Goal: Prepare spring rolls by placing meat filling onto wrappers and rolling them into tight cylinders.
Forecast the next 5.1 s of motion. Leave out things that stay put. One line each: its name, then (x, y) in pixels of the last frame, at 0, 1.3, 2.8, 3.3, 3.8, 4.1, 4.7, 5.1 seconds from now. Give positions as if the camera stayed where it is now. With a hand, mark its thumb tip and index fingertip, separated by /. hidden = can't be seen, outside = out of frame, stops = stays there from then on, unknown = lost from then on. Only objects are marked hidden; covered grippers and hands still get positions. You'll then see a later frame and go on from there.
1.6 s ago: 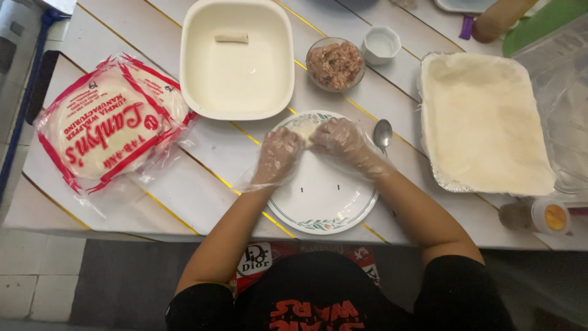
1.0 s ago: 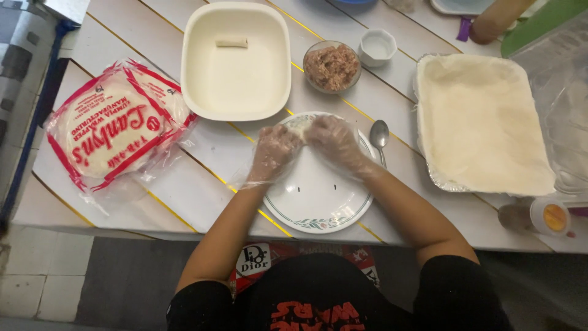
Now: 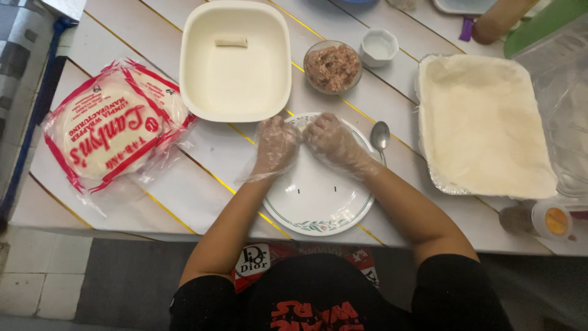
spring roll: (301, 133) (300, 144) (307, 145) (311, 149) (314, 146) (318, 146) stops
left hand: (294, 130)/(288, 138) (294, 143)/(293, 148) (300, 144)/(294, 149) (309, 152)/(310, 144) (313, 154)/(313, 146) (318, 155)/(315, 143) (319, 156)/(315, 136) (317, 155)/(314, 144)
right hand: (303, 137)/(310, 138) (302, 145)/(307, 144) (325, 137)/(320, 136) (320, 153)/(315, 138) (332, 139)/(328, 130) (322, 155)/(319, 141) (322, 155)/(319, 143) (321, 157)/(322, 138)

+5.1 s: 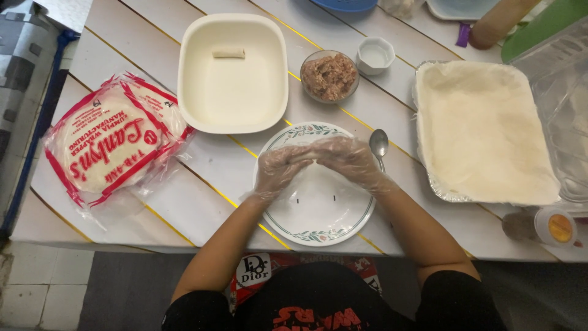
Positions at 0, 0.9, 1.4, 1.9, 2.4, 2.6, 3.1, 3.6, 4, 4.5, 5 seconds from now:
spring roll: (312, 156) (310, 154) (309, 153) (308, 153) (306, 154) (306, 155) (301, 160) (312, 159) (311, 161) (313, 158) (314, 156)

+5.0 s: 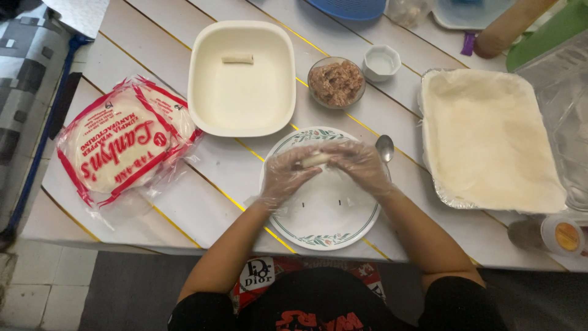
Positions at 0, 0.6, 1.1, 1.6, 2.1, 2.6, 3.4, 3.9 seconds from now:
right hand: (320, 160)/(321, 149) (341, 151)/(335, 136) (323, 171)/(324, 152) (331, 163)/(330, 158) (328, 164)/(333, 140) (330, 160)/(332, 157) (323, 161)/(326, 155) (322, 167)/(323, 160)

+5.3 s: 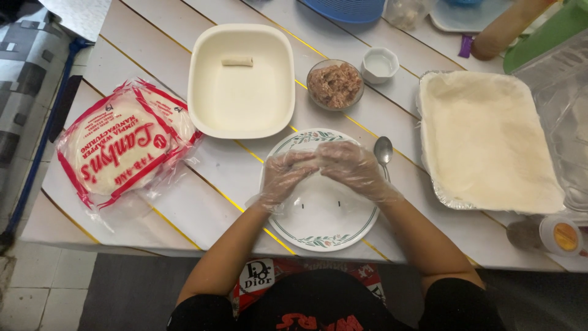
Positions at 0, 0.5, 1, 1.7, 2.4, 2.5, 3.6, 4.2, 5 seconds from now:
left hand: (319, 169)/(316, 158) (320, 168)/(316, 154) (318, 167)/(312, 151) (317, 166)/(312, 151) (306, 161)/(311, 150) (309, 162)/(310, 151) (315, 163)/(309, 151) (319, 168)/(313, 154) (320, 168)/(315, 154)
right hand: (318, 168)/(319, 160) (321, 165)/(324, 153) (322, 164)/(323, 150) (324, 163)/(327, 153) (327, 162)/(329, 150) (327, 162)/(329, 151) (326, 163)/(330, 145) (328, 166)/(328, 146) (322, 168)/(324, 151)

